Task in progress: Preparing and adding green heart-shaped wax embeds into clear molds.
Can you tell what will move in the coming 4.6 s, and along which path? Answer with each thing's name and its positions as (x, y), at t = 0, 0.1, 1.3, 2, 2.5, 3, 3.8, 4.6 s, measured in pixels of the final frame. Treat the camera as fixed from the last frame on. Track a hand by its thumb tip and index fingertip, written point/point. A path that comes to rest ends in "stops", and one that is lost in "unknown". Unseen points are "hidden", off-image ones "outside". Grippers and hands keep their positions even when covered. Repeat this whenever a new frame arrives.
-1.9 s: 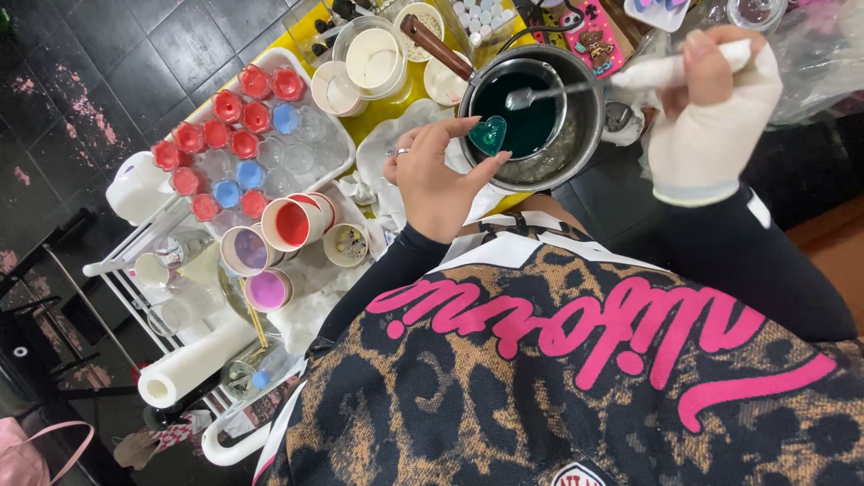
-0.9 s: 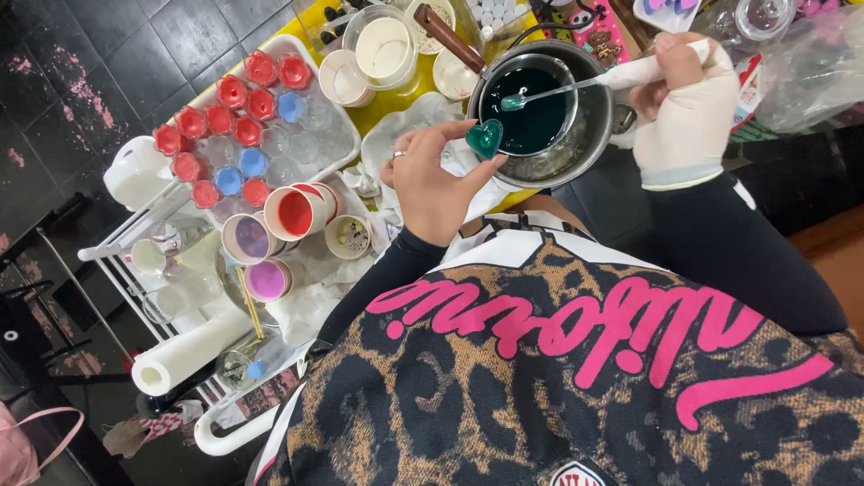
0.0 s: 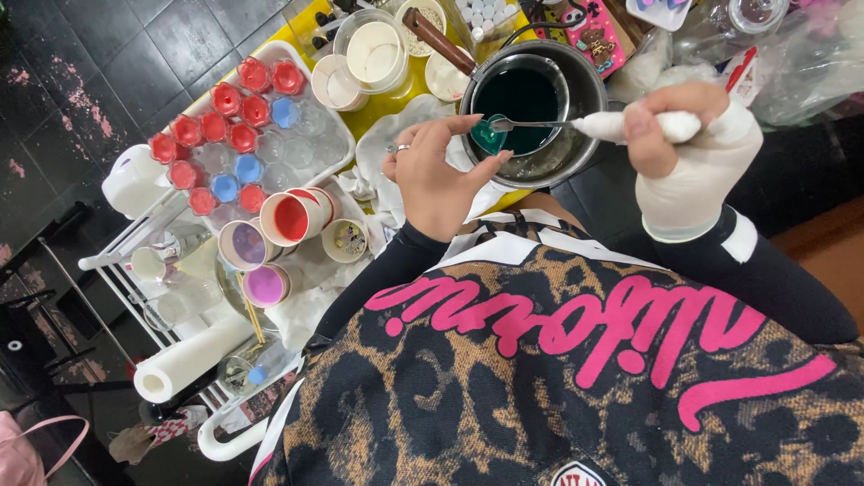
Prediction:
long metal spoon with white wrapped handle: (594, 126) (593, 127) (600, 76) (612, 107) (624, 112) (586, 87) (609, 85) (598, 143)
right hand: (637, 110)/(646, 122) (634, 114)/(646, 127) (660, 39)/(662, 42) (673, 82)/(672, 99) (680, 97)/(685, 97) (618, 59)/(620, 58) (675, 46)/(679, 49) (627, 144)/(651, 144)

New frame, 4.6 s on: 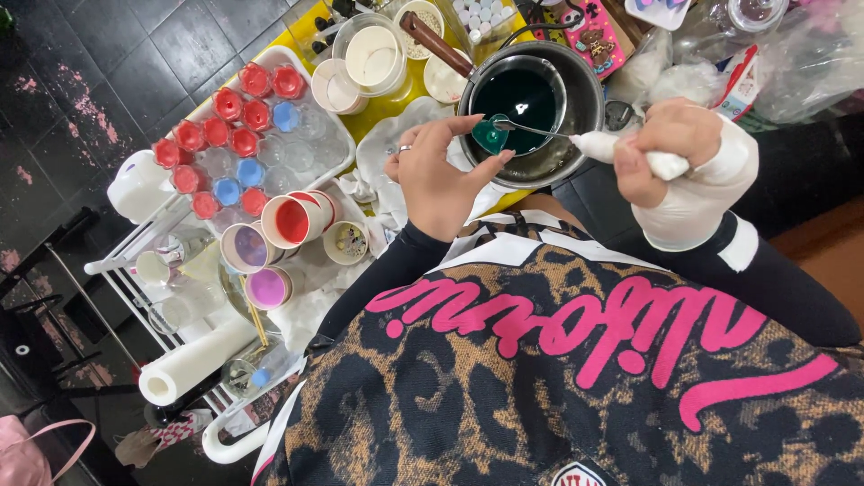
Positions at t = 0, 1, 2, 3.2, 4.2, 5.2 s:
long metal spoon with white wrapped handle: (591, 143) (580, 94) (608, 126) (577, 99) (604, 117) (591, 93)
right hand: (620, 144)/(645, 143) (626, 69)/(628, 75) (665, 112)/(672, 116) (620, 72)/(621, 74) (663, 94)/(663, 96) (620, 82)/(624, 83)

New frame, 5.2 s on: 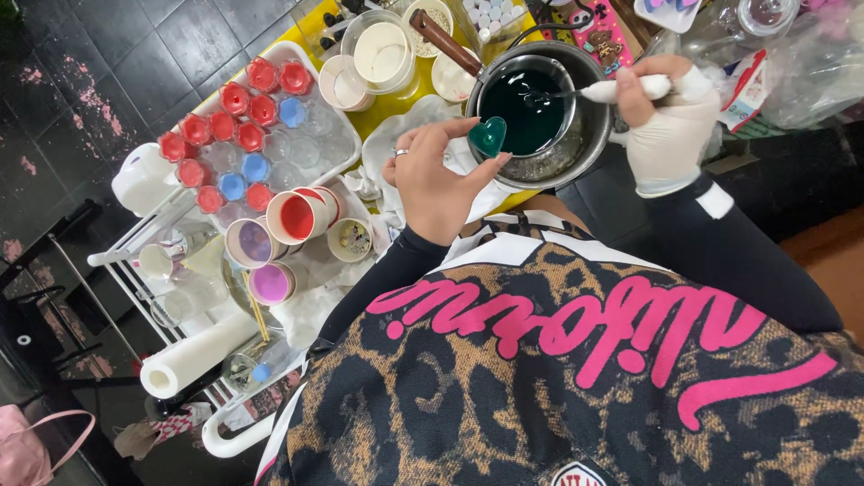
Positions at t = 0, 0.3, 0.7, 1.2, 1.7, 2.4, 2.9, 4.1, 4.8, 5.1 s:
green heart-shaped mold: (487, 136) (487, 137) (490, 136) (495, 136) (496, 137) (471, 123) (450, 127) (494, 125) stops
long metal spoon with white wrapped handle: (597, 92) (584, 94) (608, 77) (612, 106) (607, 137) (616, 90) (583, 96) (618, 99) (624, 115) (606, 91)
left hand: (502, 160)/(474, 130) (501, 162)/(471, 130) (505, 161)/(477, 129) (510, 160)/(484, 125) (510, 162)/(482, 127) (483, 154)/(451, 106) (466, 151)/(430, 115) (508, 147)/(480, 114) stops
right hand: (626, 80)/(630, 82) (628, 62)/(632, 65) (669, 43)/(671, 57) (674, 80)/(672, 93) (649, 131)/(665, 133) (665, 72)/(665, 84) (618, 73)/(621, 74) (683, 71)/(683, 85) (686, 103)/(686, 114) (636, 73)/(641, 78)

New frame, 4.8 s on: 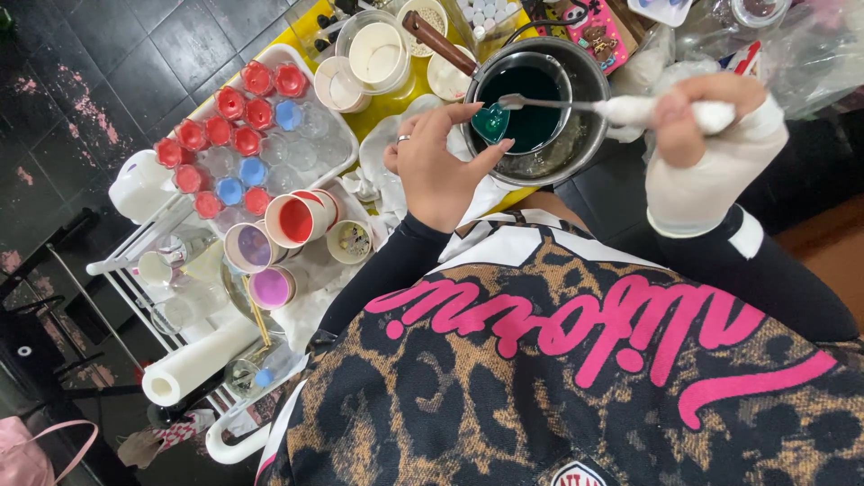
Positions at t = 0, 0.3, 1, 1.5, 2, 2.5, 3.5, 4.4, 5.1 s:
long metal spoon with white wrapped handle: (616, 109) (598, 85) (596, 74) (605, 88) (593, 119) (617, 113) (576, 140) (580, 95) (617, 76)
right hand: (677, 95)/(678, 107) (628, 67)/(633, 72) (653, 43)/(655, 51) (670, 52)/(672, 58) (632, 109)/(646, 118) (668, 99)/(675, 110) (596, 141)/(616, 145) (623, 67)/(626, 70) (681, 46)/(686, 55)

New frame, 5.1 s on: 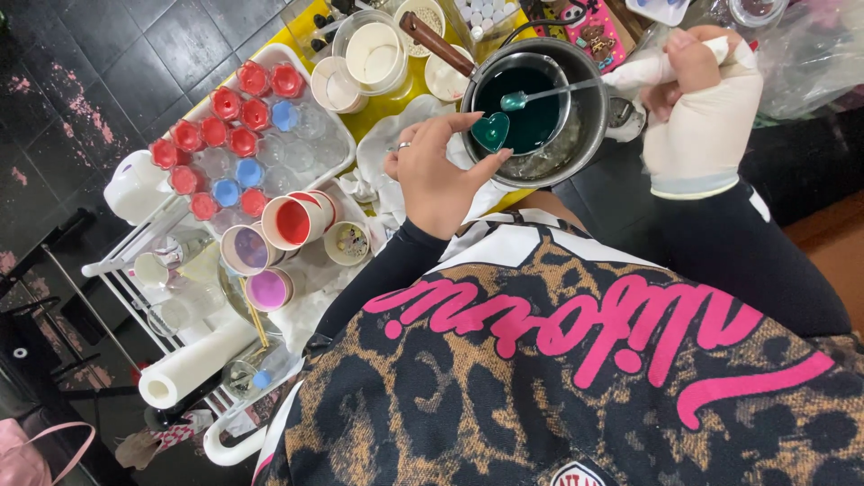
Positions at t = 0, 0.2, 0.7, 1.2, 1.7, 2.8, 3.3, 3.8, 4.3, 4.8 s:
green heart-shaped mold: (490, 131) (492, 133) (492, 131) (490, 132) (485, 136) (494, 133) (493, 133) (482, 139) (453, 158) (444, 160)
long metal spoon with white wrapped handle: (617, 78) (611, 89) (598, 123) (623, 76) (580, 93) (610, 115) (613, 112) (617, 83) (594, 83) (606, 69)
left hand: (503, 156)/(477, 122) (506, 155)/(479, 121) (505, 156)/(478, 120) (504, 158)/(477, 124) (500, 161)/(473, 128) (507, 156)/(481, 121) (508, 156)/(479, 120) (497, 163)/(468, 131) (474, 182)/(439, 151) (463, 183)/(429, 154)
right hand: (681, 49)/(685, 58) (677, 53)/(677, 69) (640, 111)/(652, 121) (681, 48)/(685, 65) (623, 60)/(626, 62) (662, 95)/(665, 98) (679, 94)/(680, 104) (667, 63)/(670, 73) (636, 52)/(637, 54) (663, 40)/(662, 45)

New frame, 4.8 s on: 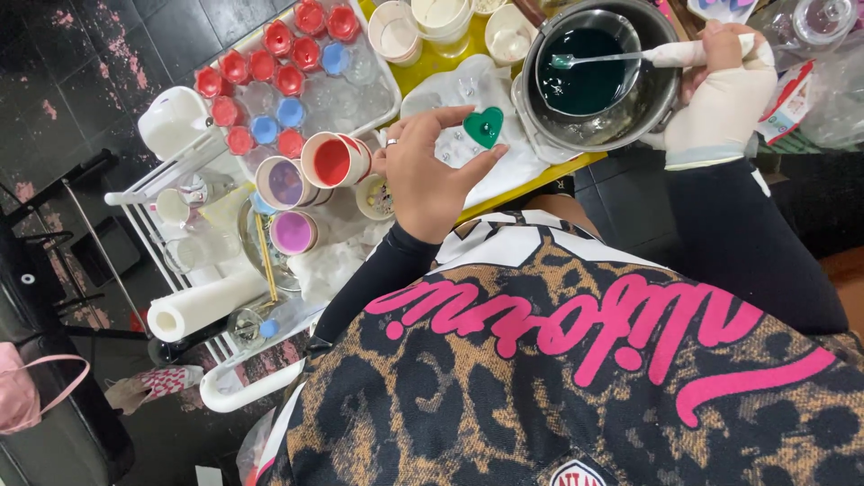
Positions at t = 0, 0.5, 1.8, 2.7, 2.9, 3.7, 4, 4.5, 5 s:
green heart-shaped mold: (483, 127) (511, 98) (527, 92) (520, 95) (521, 95) (537, 96) (538, 99) (537, 84) (510, 96)
long metal spoon with white wrapped handle: (655, 55) (676, 53) (666, 77) (629, 67) (637, 59) (671, 69) (665, 87) (681, 93) (650, 57)
left hand: (499, 153)/(468, 119) (522, 124)/(498, 90) (539, 116)/(514, 79) (531, 122)/(506, 86) (533, 123)/(506, 87) (548, 122)/(525, 84) (548, 123)/(526, 85) (547, 113)/(524, 66) (523, 127)/(499, 86)
right hand: (720, 29)/(718, 35) (752, 24)/(748, 40) (748, 55)/(740, 60) (683, 38)/(686, 42) (702, 31)/(703, 37) (749, 36)/(743, 60) (730, 69)/(729, 88) (742, 105)/(756, 103) (695, 43)/(695, 51)

